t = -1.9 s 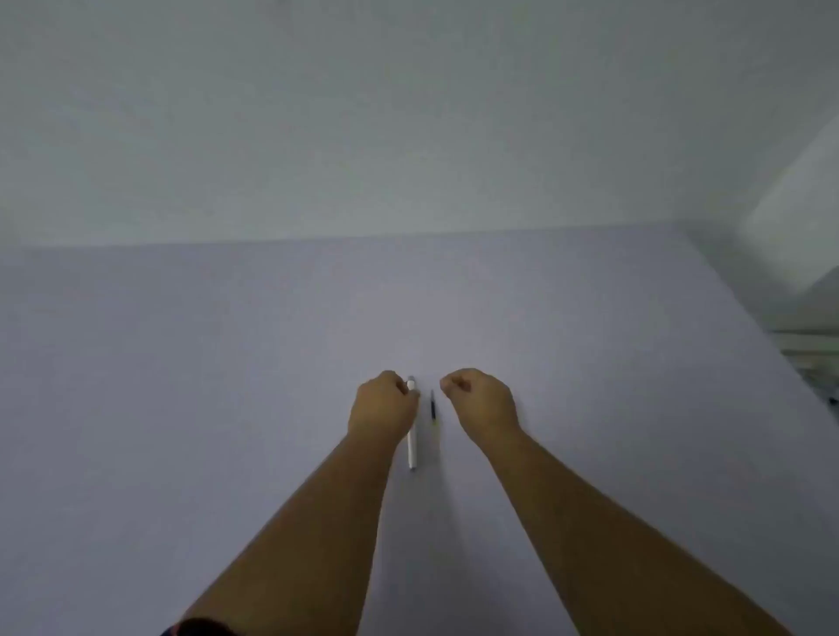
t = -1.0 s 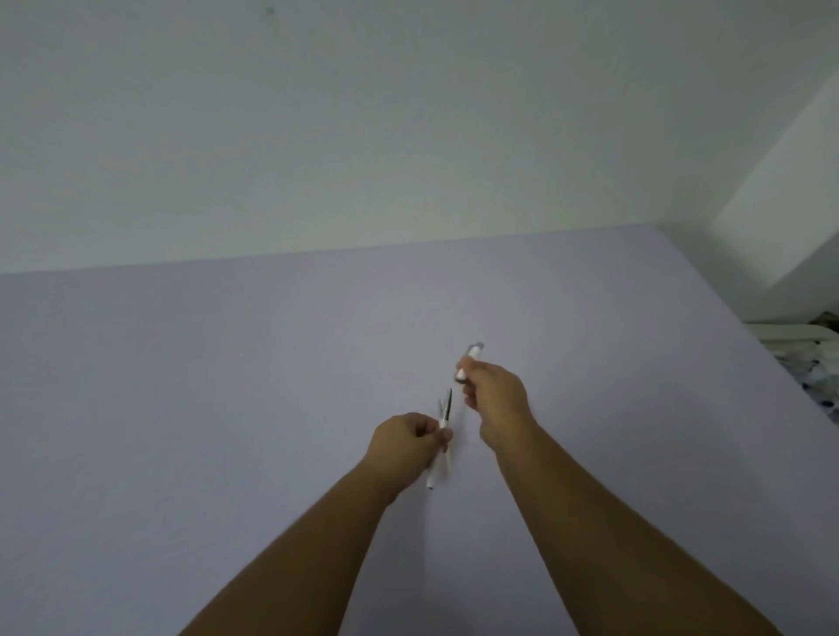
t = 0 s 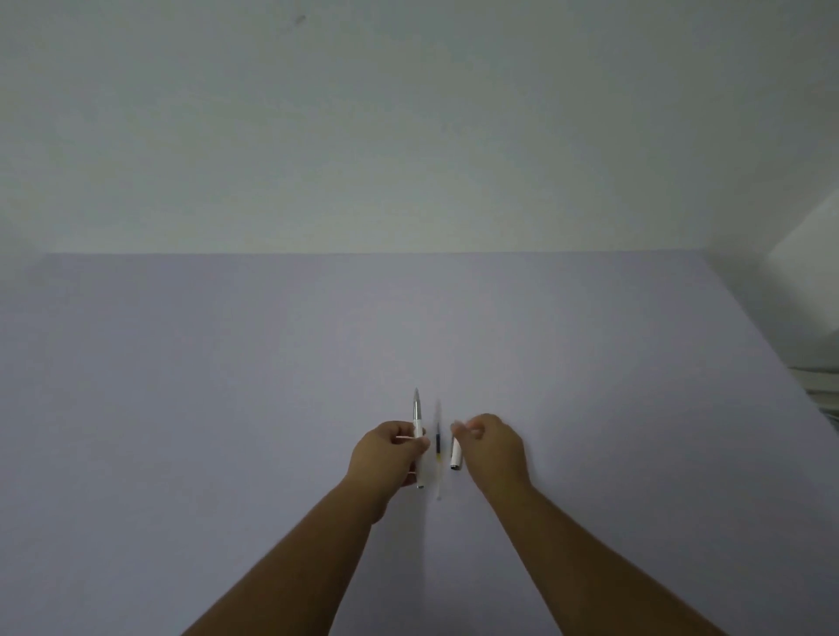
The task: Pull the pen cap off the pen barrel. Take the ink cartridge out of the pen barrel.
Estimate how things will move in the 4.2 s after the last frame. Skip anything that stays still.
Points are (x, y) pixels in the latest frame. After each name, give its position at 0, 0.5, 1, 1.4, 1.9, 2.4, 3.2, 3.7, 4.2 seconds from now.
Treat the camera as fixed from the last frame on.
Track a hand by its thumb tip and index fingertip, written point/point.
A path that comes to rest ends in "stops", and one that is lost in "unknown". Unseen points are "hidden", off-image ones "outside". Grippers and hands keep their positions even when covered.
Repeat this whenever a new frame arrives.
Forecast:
white pen barrel: (419, 454) (428, 446) (426, 440) (429, 439) (427, 439) (426, 442) (430, 447) (433, 446) (438, 449)
silver pen tip section: (417, 404) (437, 392) (435, 385) (434, 385) (436, 385) (435, 387) (439, 388) (440, 387) (465, 354)
left hand: (424, 437)/(424, 433) (432, 424)/(449, 430) (431, 417)/(445, 421) (433, 416)/(446, 424) (433, 416)/(443, 423) (430, 421)/(443, 429) (435, 425)/(447, 436) (436, 424)/(448, 436) (444, 431)/(455, 435)
right hand: (457, 419)/(464, 430) (432, 387)/(421, 399) (423, 384)/(425, 388) (428, 384)/(424, 380) (423, 384)/(429, 387) (428, 383)/(423, 384) (429, 391)/(429, 392) (429, 387)/(429, 388) (458, 353)/(450, 349)

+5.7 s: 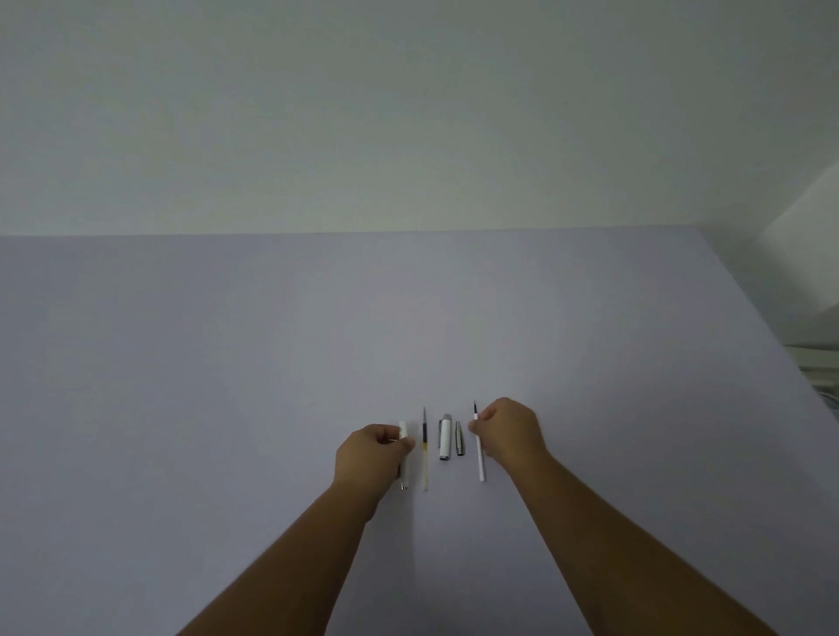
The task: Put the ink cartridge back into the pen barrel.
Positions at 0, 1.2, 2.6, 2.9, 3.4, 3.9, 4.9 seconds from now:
white pen barrel: (404, 455) (393, 434) (409, 449) (415, 443) (418, 439) (423, 434) (429, 425)
silver pen tip section: (459, 439) (459, 439) (458, 390) (450, 353) (456, 350) (442, 367) (448, 369)
translucent ink cartridge with blue tip: (425, 449) (416, 371) (420, 405) (429, 401) (435, 395) (437, 392) hidden
white ink cartridge with black tip: (478, 442) (484, 464) stops
left hand: (407, 437)/(407, 438) (397, 432)/(392, 423) (419, 431)/(414, 425) (423, 426)/(417, 418) (428, 422)/(420, 412) (435, 416)/(431, 409) (440, 403)/(431, 392)
right hand: (472, 423)/(477, 432) (424, 359)/(421, 363) (460, 395)/(461, 404) (449, 348)/(444, 345) (457, 348)/(453, 343) (443, 367)/(433, 353) (426, 369)/(445, 384)

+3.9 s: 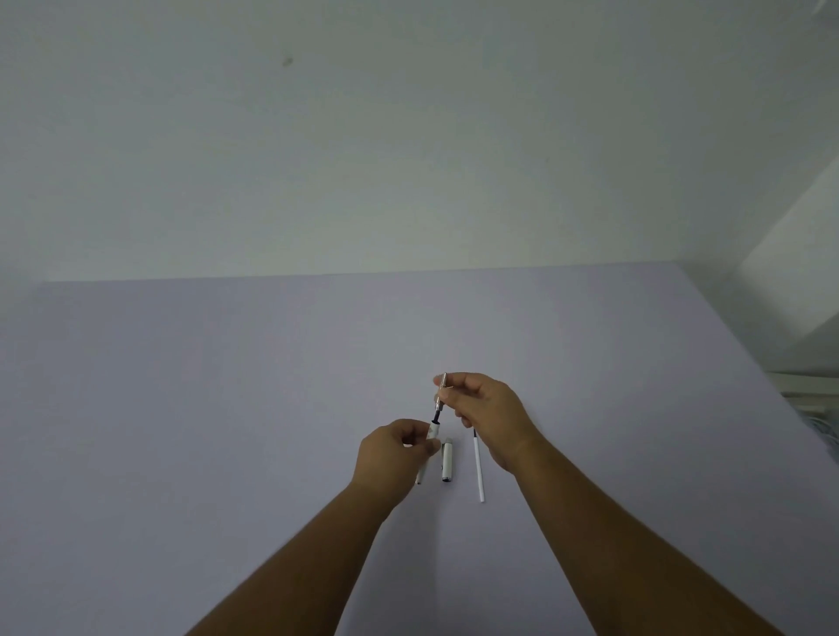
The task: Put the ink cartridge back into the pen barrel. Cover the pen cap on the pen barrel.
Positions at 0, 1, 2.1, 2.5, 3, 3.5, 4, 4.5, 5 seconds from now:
white pen barrel: (426, 452) (432, 444) (432, 443) (433, 443) (433, 443) (435, 441) (428, 427) (411, 461) (418, 466)
white pen cap: (447, 460) (447, 460) (447, 460) (447, 460) (447, 460) (447, 460) (447, 460) (445, 461) (446, 373)
silver pen tip section: (442, 391) (447, 392) (447, 391) (447, 391) (450, 390) (451, 390) (438, 388) (416, 410) (430, 414)
left hand: (437, 435)/(433, 430) (441, 423)/(433, 414) (443, 423)/(434, 417) (443, 424)/(439, 424) (444, 421)/(436, 417) (445, 420)/(437, 414) (430, 416)/(425, 417) (422, 447)/(411, 448) (432, 454)/(422, 454)
right hand: (443, 390)/(434, 378) (428, 392)/(445, 405) (433, 386)/(437, 398) (434, 386)/(433, 393) (434, 386)/(440, 398) (435, 387)/(435, 397) (428, 387)/(424, 390) (451, 442)/(457, 439) (446, 369)/(439, 370)

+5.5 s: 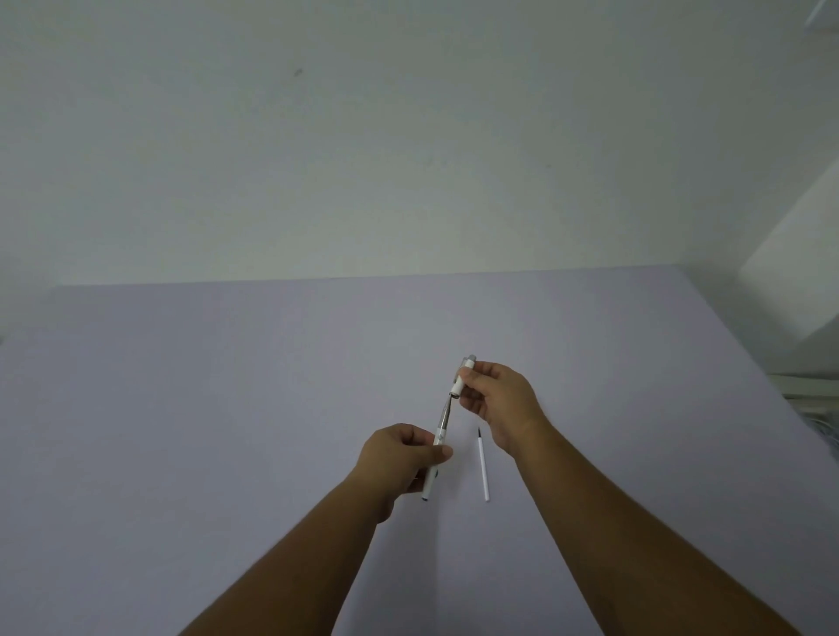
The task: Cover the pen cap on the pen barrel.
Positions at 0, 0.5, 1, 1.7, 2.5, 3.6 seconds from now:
white pen barrel: (433, 466) (438, 464) (437, 462) (430, 480) stops
white pen cap: (463, 376) (458, 386) (448, 400) (431, 429) stops
white ink cartridge with black tip: (482, 464) (482, 464) (482, 464) (471, 460) (452, 459) (450, 459)
left hand: (450, 450)/(439, 451) (454, 448)/(445, 450) (450, 441)/(441, 445) (441, 460)/(427, 457) (437, 465)/(427, 460) (426, 454)/(411, 445)
right hand: (461, 371)/(458, 370) (455, 379)/(454, 378) (441, 397)/(439, 397) (476, 463)/(475, 459) (455, 460)/(457, 458) (453, 452)/(457, 458)

